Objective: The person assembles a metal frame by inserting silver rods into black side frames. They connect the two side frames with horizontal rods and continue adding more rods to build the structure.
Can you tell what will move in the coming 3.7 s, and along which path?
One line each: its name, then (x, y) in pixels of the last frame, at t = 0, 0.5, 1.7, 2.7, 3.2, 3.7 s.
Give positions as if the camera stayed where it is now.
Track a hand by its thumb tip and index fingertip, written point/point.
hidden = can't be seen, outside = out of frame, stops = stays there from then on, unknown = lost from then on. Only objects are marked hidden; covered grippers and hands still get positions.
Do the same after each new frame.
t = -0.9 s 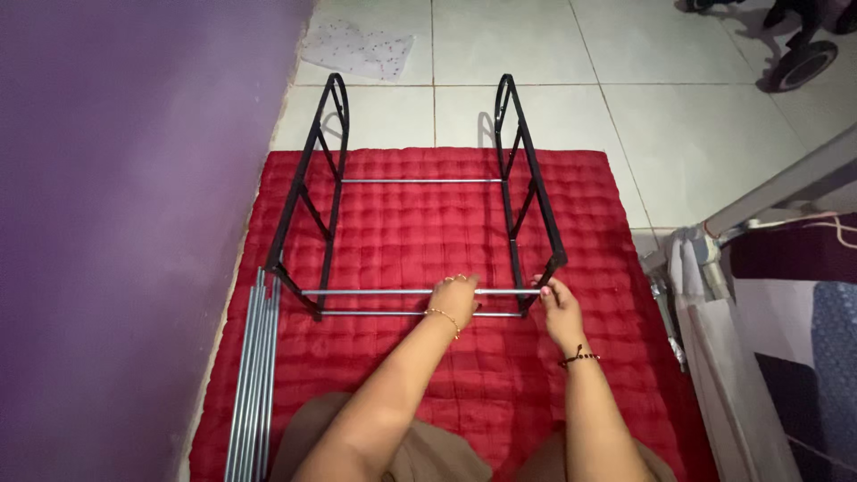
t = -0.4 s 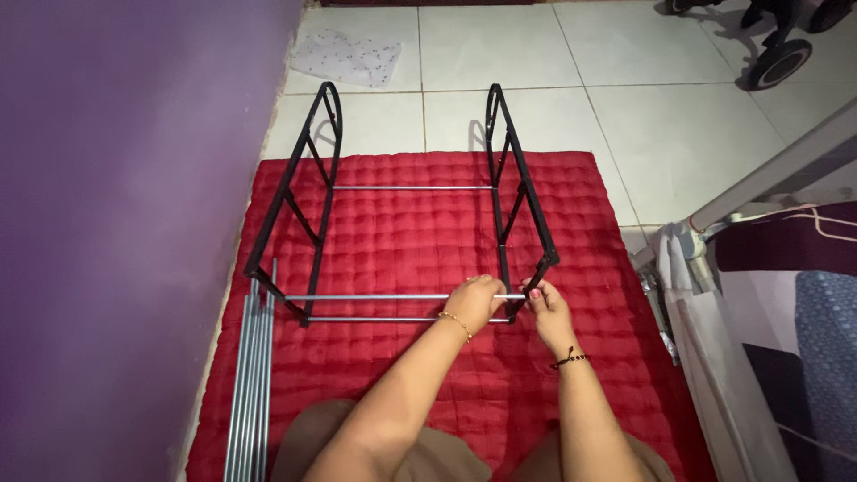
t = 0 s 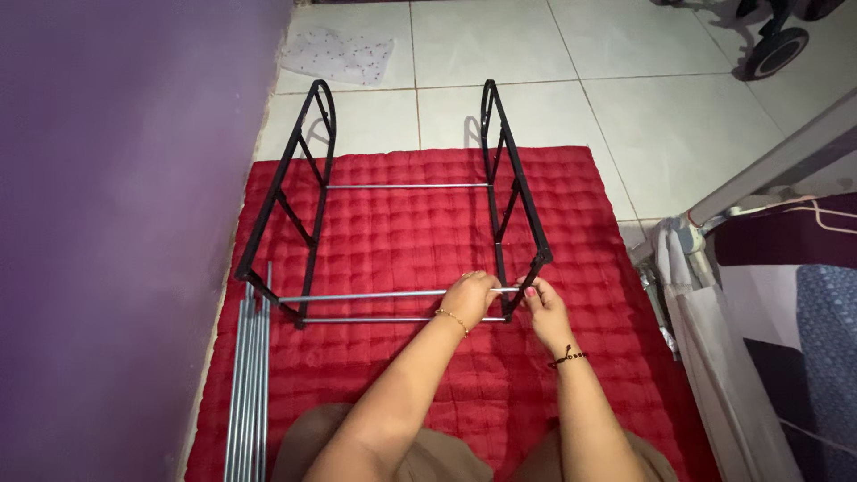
left hand: (495, 290)/(495, 289) (499, 291)/(497, 290) (495, 301)/(491, 304) (316, 354)/(313, 341) (253, 387)/(243, 378) (260, 412)/(258, 394)
right hand: (527, 289)/(520, 283) (522, 290)/(514, 282) (516, 297)/(516, 290) (305, 370)/(308, 343) (281, 371)/(290, 341) (294, 367)/(305, 370)

